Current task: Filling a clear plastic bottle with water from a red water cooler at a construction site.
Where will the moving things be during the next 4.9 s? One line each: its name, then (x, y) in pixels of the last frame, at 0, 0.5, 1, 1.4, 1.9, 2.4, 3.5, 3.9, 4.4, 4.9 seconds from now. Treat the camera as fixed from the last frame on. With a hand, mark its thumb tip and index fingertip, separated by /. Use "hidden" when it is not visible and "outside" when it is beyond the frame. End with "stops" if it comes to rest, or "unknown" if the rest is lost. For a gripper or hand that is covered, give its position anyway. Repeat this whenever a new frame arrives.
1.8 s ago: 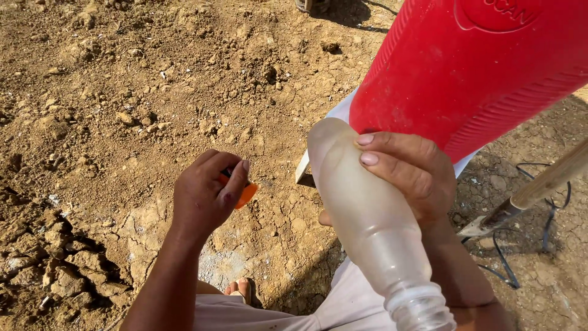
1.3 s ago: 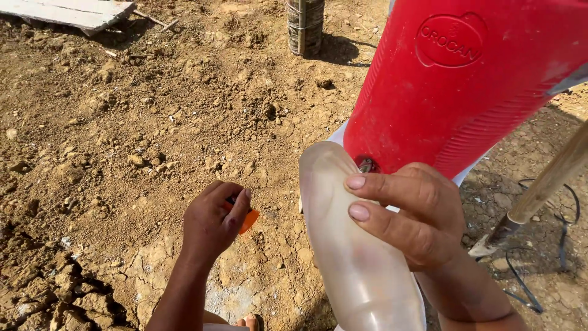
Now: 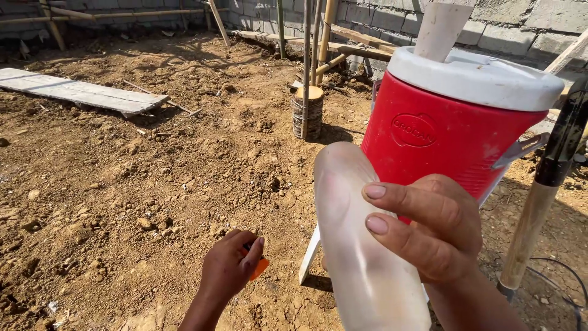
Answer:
clear plastic bottle: (366, 253) (355, 264) (357, 262) (349, 255) (352, 246) (335, 286) (324, 291) (324, 294) stops
left hand: (261, 240)/(257, 246) (260, 241)/(255, 247) (258, 230)/(254, 236) (259, 233)/(254, 237) (263, 230)/(260, 233) (264, 234)/(261, 238) (271, 236)/(268, 236) (269, 237)/(266, 240) (269, 238)/(264, 245) (268, 239)/(263, 244)
right hand: (362, 239)/(377, 222) (337, 247)/(355, 230) (313, 267)/(346, 216) (310, 260)/(341, 210) (323, 263)/(344, 222) (322, 306)/(333, 278) (312, 312)/(325, 283) (311, 315)/(322, 287) stops

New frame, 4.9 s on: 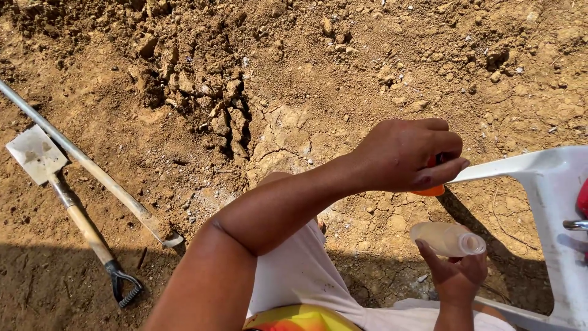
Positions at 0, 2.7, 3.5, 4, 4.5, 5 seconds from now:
clear plastic bottle: (447, 239) hidden hidden (417, 205) (419, 208) (419, 202)
orange and black bottle cap: (429, 186) (417, 194) (385, 199) (385, 207) stops
left hand: (466, 165)/(449, 162) (446, 179)/(430, 169) (413, 177)/(411, 167) (421, 187)/(405, 178) (417, 193)/(411, 181) (413, 188)/(404, 179)

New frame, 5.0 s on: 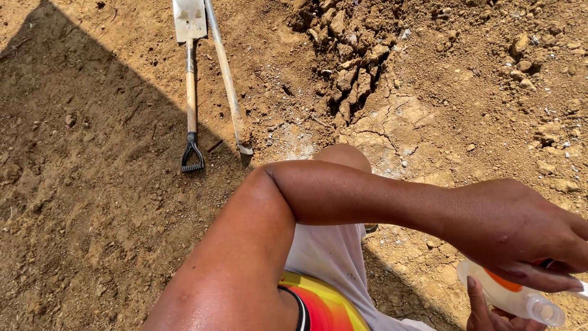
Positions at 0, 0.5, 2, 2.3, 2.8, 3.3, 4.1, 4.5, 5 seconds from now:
clear plastic bottle: (507, 295) (510, 303) outside outside outside outside outside outside outside
orange and black bottle cap: (505, 280) (511, 288) (547, 191) (537, 197) hidden hidden hidden (462, 262) (457, 272)
left hand: (572, 289)/(561, 272) (581, 297)/(570, 282) outside/(579, 176) outside/(567, 183) (582, 205)/(576, 202) (537, 239)/(544, 225) (509, 253)/(524, 243) (507, 279)/(506, 263) (505, 295)/(489, 270)
right hand: (488, 296)/(531, 272) (481, 303)/(543, 278) (447, 300)/(550, 313) (426, 295)/(528, 311) (508, 290)/outside outside outside (542, 299)/outside (555, 312)/outside

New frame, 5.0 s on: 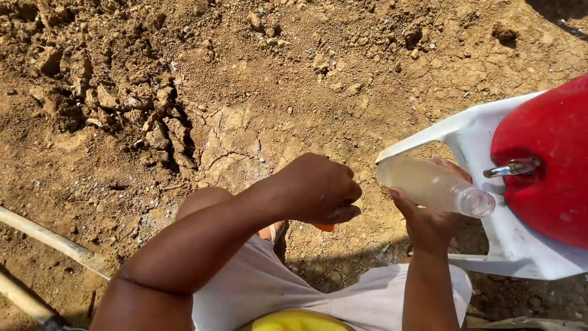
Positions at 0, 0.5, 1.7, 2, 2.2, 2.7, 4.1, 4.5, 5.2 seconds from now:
clear plastic bottle: (434, 186) (416, 185) (415, 181) stops
right hand: (391, 189)/(445, 164) (380, 191)/(425, 165) (378, 186)/(425, 164) (378, 186)/(423, 165) stops

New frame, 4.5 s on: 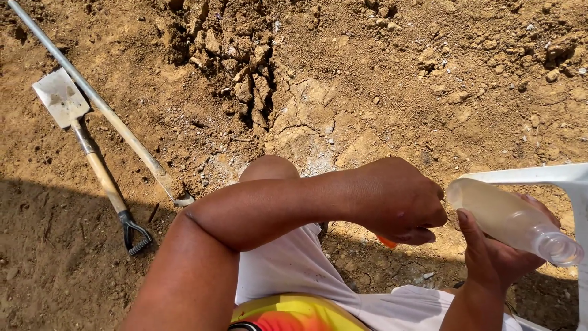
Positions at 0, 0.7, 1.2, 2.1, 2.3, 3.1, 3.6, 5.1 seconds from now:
clear plastic bottle: (510, 220) (509, 218) (507, 223) outside outside hidden (569, 321) (492, 220)
orange and black bottle cap: (387, 241) (387, 240) (386, 233) (382, 231) (382, 230) (374, 233) (369, 234) (378, 230)
left hand: (429, 241)/(417, 224) (429, 242)/(421, 224) (427, 237)/(412, 220) (419, 240)/(402, 222) (418, 242)/(401, 223) (414, 246)/(402, 233) (407, 244)/(393, 226) (417, 237)/(402, 219)
right hand: (461, 212)/(531, 203) (459, 211)/(527, 202) (456, 210)/(539, 203) outside unknown

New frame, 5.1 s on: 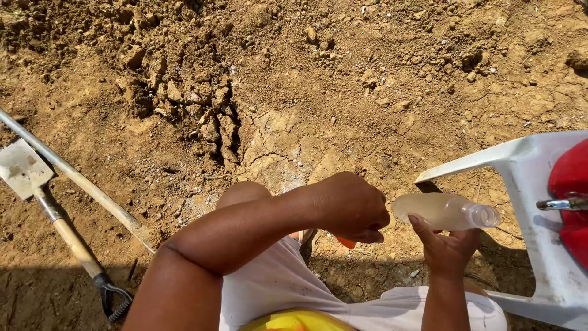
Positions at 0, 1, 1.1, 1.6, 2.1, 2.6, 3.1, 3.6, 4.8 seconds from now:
orange and black bottle cap: (346, 242) (347, 242) (347, 243) (349, 242) (348, 245) (351, 243) (349, 244) (347, 243) (354, 211)
left hand: (382, 242)/(366, 227) (382, 243)/(369, 228) (383, 243)/(368, 228) (385, 243)/(370, 229) (384, 245)/(368, 230) (385, 243)/(370, 228) (385, 244)/(369, 229) (382, 242)/(368, 227) (392, 215)/(380, 210)

